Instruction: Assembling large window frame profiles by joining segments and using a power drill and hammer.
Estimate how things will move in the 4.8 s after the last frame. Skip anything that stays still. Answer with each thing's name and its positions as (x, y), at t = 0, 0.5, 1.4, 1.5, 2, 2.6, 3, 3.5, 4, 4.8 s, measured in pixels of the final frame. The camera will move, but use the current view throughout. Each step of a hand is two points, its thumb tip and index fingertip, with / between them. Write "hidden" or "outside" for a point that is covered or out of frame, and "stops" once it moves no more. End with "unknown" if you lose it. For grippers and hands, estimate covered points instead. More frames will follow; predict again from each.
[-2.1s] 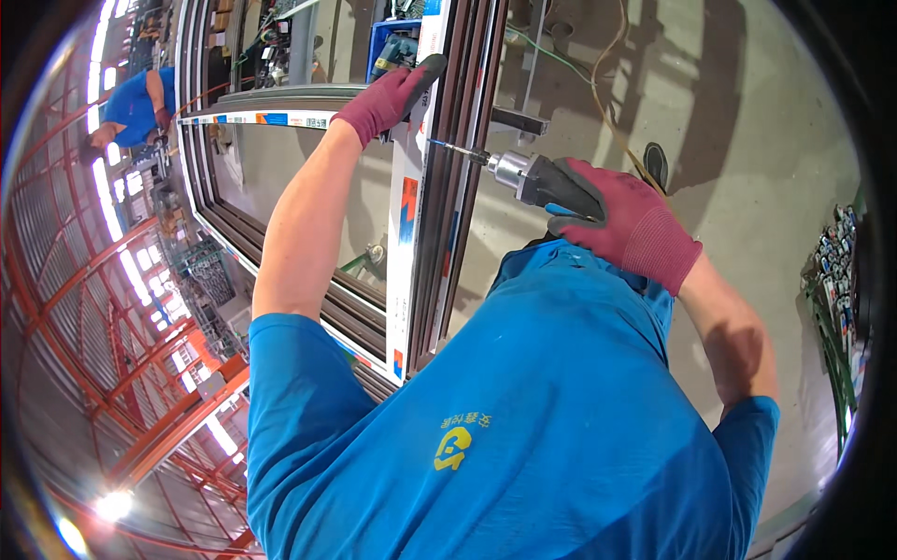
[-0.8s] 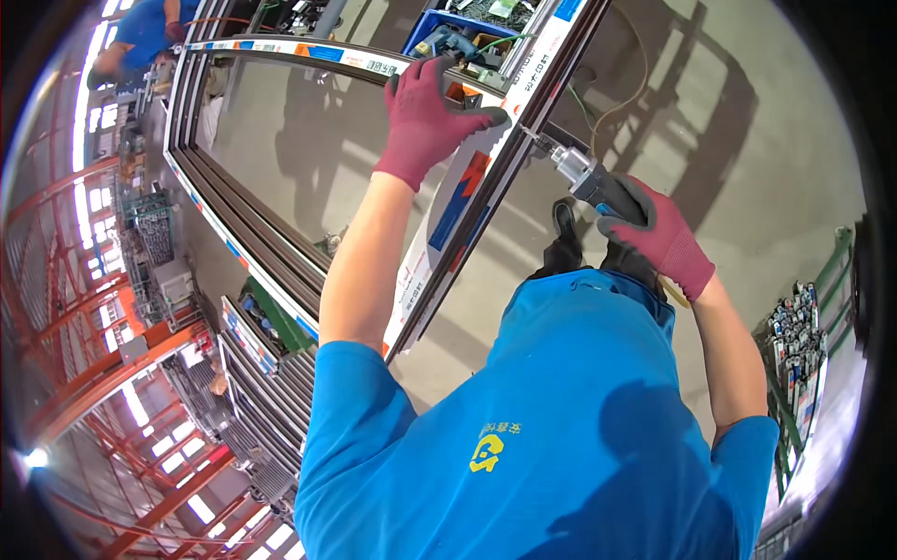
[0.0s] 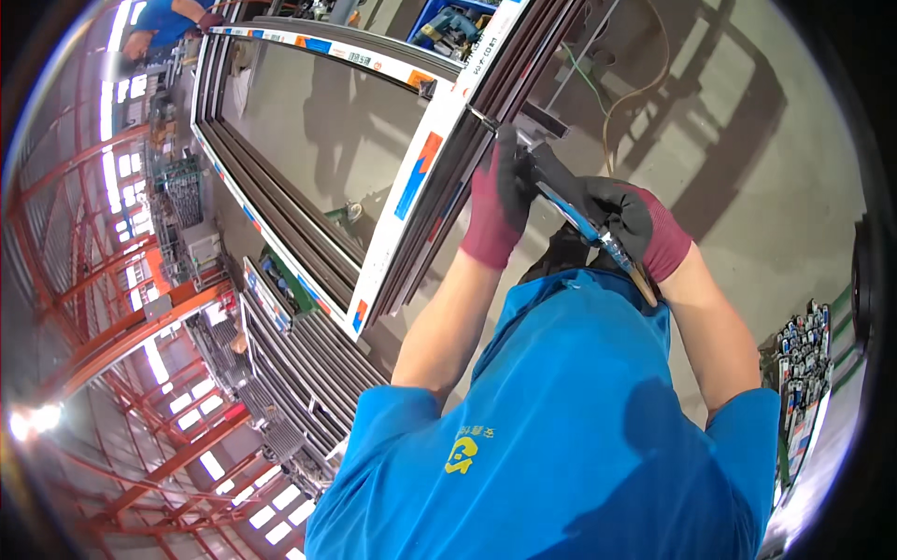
black and silver pneumatic drill: (554, 175) (544, 167) (586, 194) (584, 194) (589, 197) (589, 195) (587, 187) (595, 204) (600, 189) (587, 177)
long thin screw: hidden hidden (486, 108) (487, 107) (488, 110) (489, 110) (481, 104) (502, 118) (509, 112) (495, 110)
left hand: (498, 139)/(527, 144) (486, 119)/(514, 120) (478, 108)/(497, 101) (482, 109)/(498, 101) (484, 110)/(501, 103) (482, 108)/(501, 101) (481, 104)/(502, 101) (513, 122)/(530, 118) (529, 126)/(543, 124) (480, 57)/(467, 57)
right hand: (593, 220)/(573, 197) (560, 206)/(560, 167) (591, 238)/(597, 200) (591, 238)/(597, 199) (594, 241)/(601, 201) (596, 238)/(594, 205) (595, 226)/(610, 180) (621, 205)/(624, 221) (610, 234)/(623, 182) (607, 222)/(617, 167)

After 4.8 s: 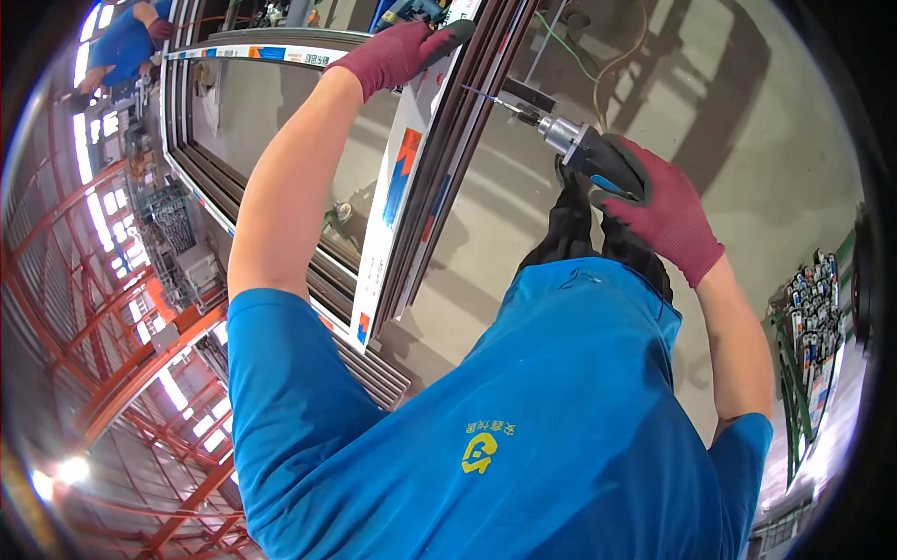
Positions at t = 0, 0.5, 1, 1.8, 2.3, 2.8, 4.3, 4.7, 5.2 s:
black and silver pneumatic drill: (589, 153) (585, 151) (587, 150) (587, 150) (587, 150) (585, 148) (569, 148) (553, 129) (564, 141)
left hand: (450, 34)/(435, 37) (450, 30)/(428, 43) (453, 26)/(428, 49) (450, 31)/(429, 54) (454, 31)/(433, 47) (453, 32)/(434, 45) (468, 32)/(431, 55) (456, 35)/(432, 49) (441, 30)/(428, 46)
right hand: (616, 200)/(619, 138) (609, 198)/(613, 138) (611, 201)/(616, 138) (614, 200)/(618, 137) (613, 199)/(617, 137) (612, 198)/(615, 136) (585, 192)/(598, 134) (578, 178)/(586, 117) (614, 155)/(606, 137)

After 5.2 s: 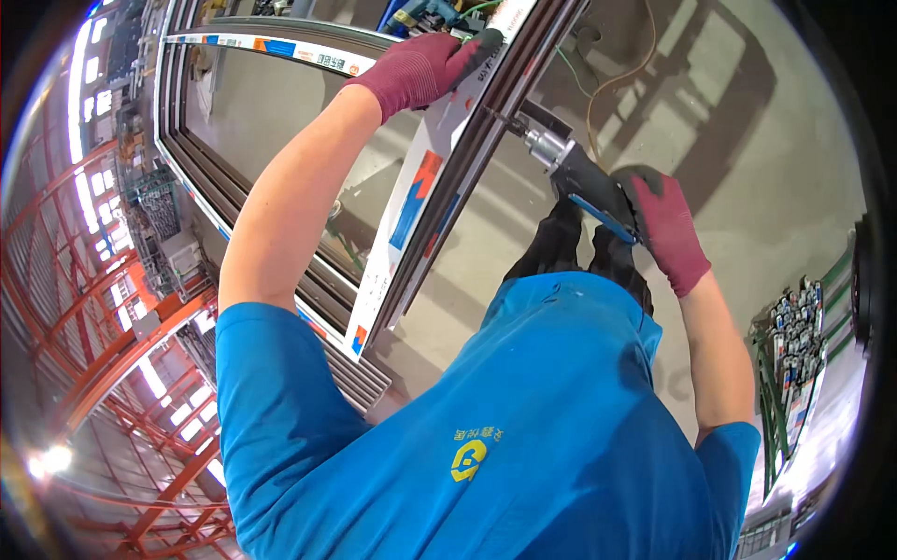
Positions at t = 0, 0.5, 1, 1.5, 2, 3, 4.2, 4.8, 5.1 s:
black and silver pneumatic drill: (579, 172) (600, 213) (613, 244) (583, 204) (593, 210) (599, 203) (612, 211) (639, 201) (628, 201)
long thin screw: hidden hidden hidden hidden hidden (483, 120) hidden (523, 130) (503, 129)
left hand: (469, 44)/(450, 57) (534, 216)/(530, 196) (576, 183)/(589, 185) (491, 166)/(520, 133) (513, 139)/(523, 124) (492, 132)/(517, 121) (551, 176)/(545, 159) (461, 80)/(455, 58) (484, 91)/(448, 92)
right hand: (626, 193)/(620, 172) (644, 212)/(622, 208) (655, 247)/(640, 252) (588, 256)/(607, 193) (601, 257)/(606, 205) (610, 248)/(621, 197) (624, 263)/(636, 202) (653, 249)/(659, 181) (647, 247)/(653, 180)

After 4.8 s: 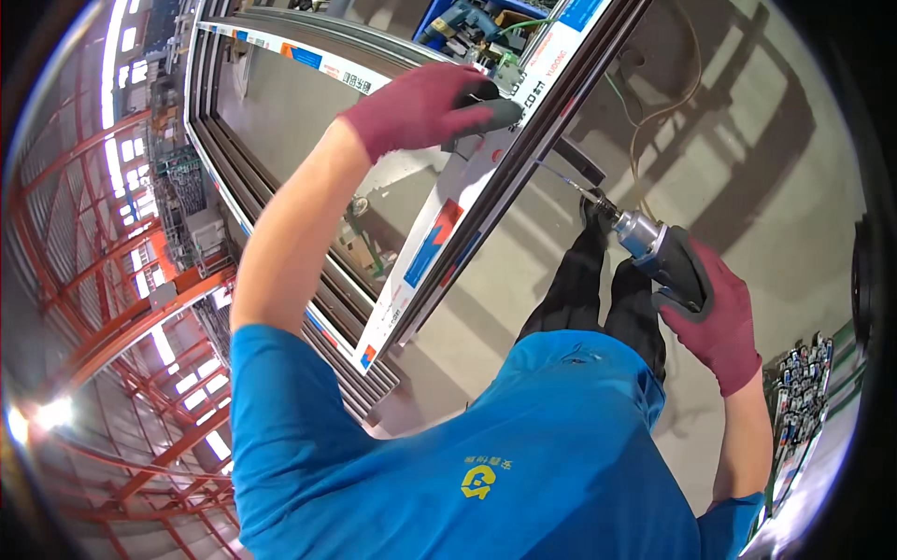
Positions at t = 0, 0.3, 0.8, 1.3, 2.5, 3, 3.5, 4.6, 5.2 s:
black and silver pneumatic drill: (662, 255) (651, 253) (644, 241) (643, 237) (649, 229) (652, 228) (655, 228) (642, 215) (646, 224)
long thin screw: (549, 169) (530, 167) (524, 160) (524, 158) (524, 153) (524, 153) hidden hidden hidden
left hand: (489, 110)/(486, 83) (513, 122)/(478, 117) (508, 119)/(479, 107) (507, 121)/(479, 105) (521, 126)/(480, 116) (508, 113)/(487, 91) (520, 143)/(546, 144) (535, 159)/(550, 161) (527, 150)/(545, 149)
right hand: (668, 307)/(686, 236) (663, 304)/(679, 235) (656, 293)/(671, 222) (657, 291)/(672, 219) (659, 283)/(674, 212) unknown

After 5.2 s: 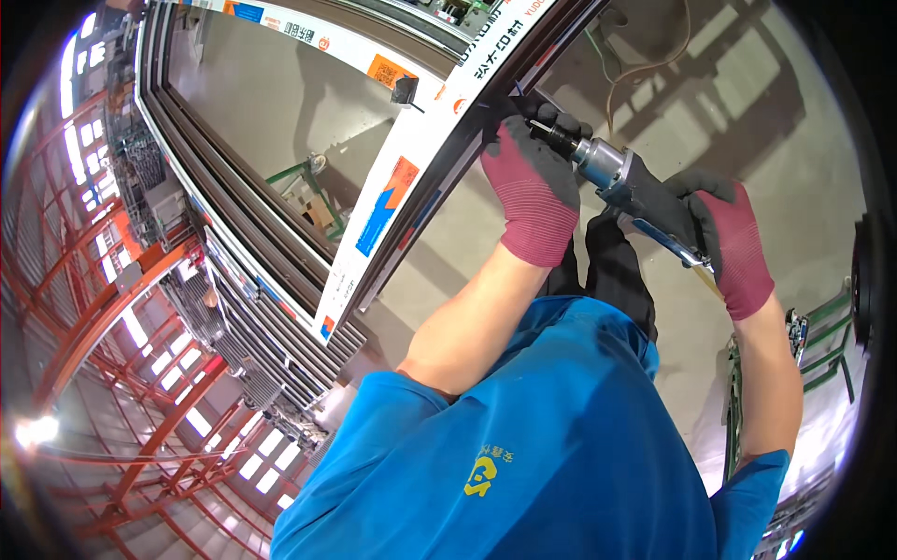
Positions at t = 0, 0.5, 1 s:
right hand: (689, 197)/(670, 195) (667, 216)/(657, 174) (651, 233)/(653, 165)

